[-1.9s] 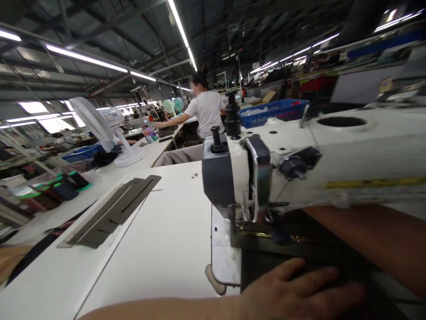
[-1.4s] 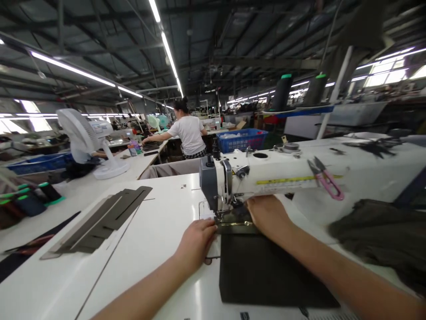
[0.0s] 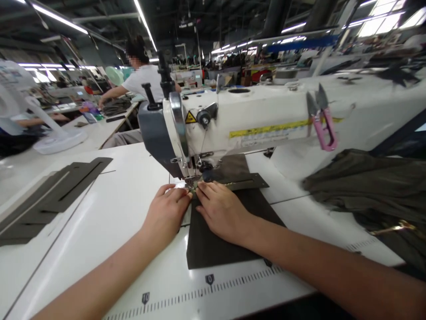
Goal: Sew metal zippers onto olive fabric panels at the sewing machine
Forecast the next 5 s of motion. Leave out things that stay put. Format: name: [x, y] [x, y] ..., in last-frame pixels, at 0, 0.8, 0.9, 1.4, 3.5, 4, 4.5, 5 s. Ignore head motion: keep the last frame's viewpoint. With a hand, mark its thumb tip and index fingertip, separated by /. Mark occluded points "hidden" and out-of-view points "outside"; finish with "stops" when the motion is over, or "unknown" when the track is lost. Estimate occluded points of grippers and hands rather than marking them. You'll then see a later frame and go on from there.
olive fabric panel with metal zipper and slotted trim: [228, 206] [229, 205] [229, 206] [226, 202] [227, 232] stops
left hand: [188, 202]/[193, 200] [185, 197]/[190, 199] [185, 197]/[190, 199] [186, 195]/[188, 197] [176, 237]/[190, 240] [184, 217]/[194, 215] [185, 215]/[192, 209] [186, 216]/[196, 208]
right hand: [198, 206]/[196, 191] [200, 201]/[194, 191] [200, 200]/[194, 191] [200, 200]/[190, 190] [219, 203]/[220, 198] [234, 171]/[227, 182] [210, 196]/[207, 189] [204, 206]/[196, 192]

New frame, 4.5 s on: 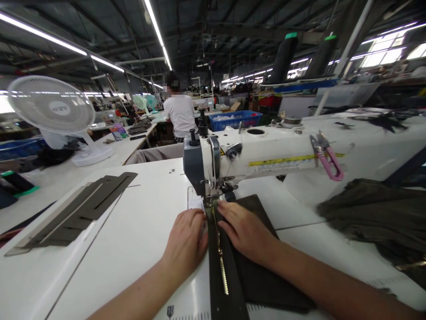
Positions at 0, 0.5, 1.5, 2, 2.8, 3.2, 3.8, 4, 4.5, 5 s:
olive fabric panel with metal zipper and slotted trim: [243, 251] [245, 252] [246, 239] [245, 243] [240, 223] [238, 213] [237, 209] stops
left hand: [207, 231]/[213, 226] [208, 231]/[217, 225] [209, 251]/[221, 240] [210, 254]/[220, 245] [207, 238]/[220, 232] [205, 222]/[215, 221] [198, 234]/[213, 219] [199, 234]/[212, 218] [202, 233]/[214, 216] [203, 233]/[217, 215]
right hand: [231, 214]/[226, 208] [224, 224]/[216, 210] [230, 276]/[224, 270] [241, 290]/[222, 282] [228, 252]/[216, 253] [226, 237]/[212, 234] [219, 210]/[221, 207] [216, 205]/[221, 205] [216, 202]/[224, 206] [217, 201]/[224, 204]

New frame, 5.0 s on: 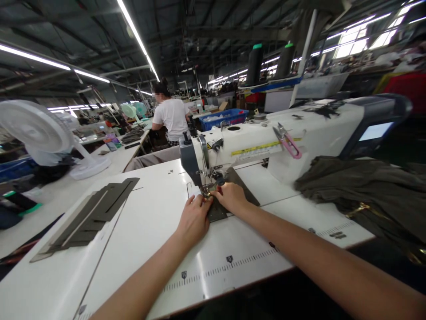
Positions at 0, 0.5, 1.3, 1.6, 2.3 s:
left hand: [203, 216]/[213, 200] [204, 216]/[213, 206] [206, 207]/[214, 204] stops
right hand: [212, 190]/[218, 191] [213, 204]/[212, 198] [217, 207]/[209, 202] [216, 205]/[208, 197] [217, 202]/[211, 201]

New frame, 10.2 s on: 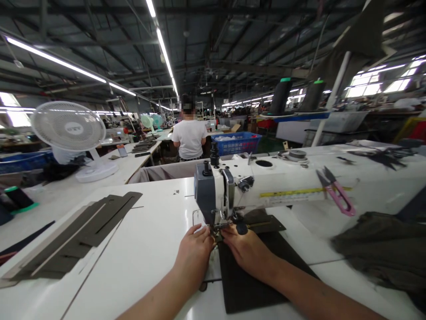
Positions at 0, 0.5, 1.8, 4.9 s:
olive fabric panel with metal zipper and slotted trim: [256, 251] [256, 252] [264, 270] hidden
left hand: [213, 239]/[216, 243] [213, 240]/[215, 244] [223, 295]/[222, 266] outside
right hand: [227, 237]/[220, 242] [227, 238]/[220, 241] [234, 277]/[246, 240] unknown

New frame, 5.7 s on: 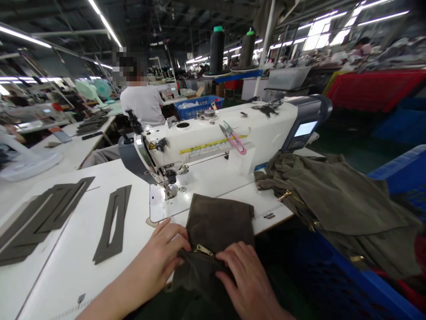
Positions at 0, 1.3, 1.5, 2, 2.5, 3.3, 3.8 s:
olive fabric pocket panel with metal zipper: [216, 242] [203, 236] [198, 236] [202, 229] [205, 224] [209, 233] [213, 237]
left hand: [177, 255]/[189, 254] [163, 247]/[170, 248] [159, 260]/[166, 256] [164, 240]/[178, 232] [196, 246]/[198, 250] [204, 257]/[205, 260] [169, 223]/[174, 233]
right hand: [222, 264]/[217, 263] [242, 280]/[221, 262] [220, 288]/[206, 277] [208, 275]/[197, 269] [202, 247]/[203, 259] [248, 251]/[236, 245] [239, 192]/[243, 192]

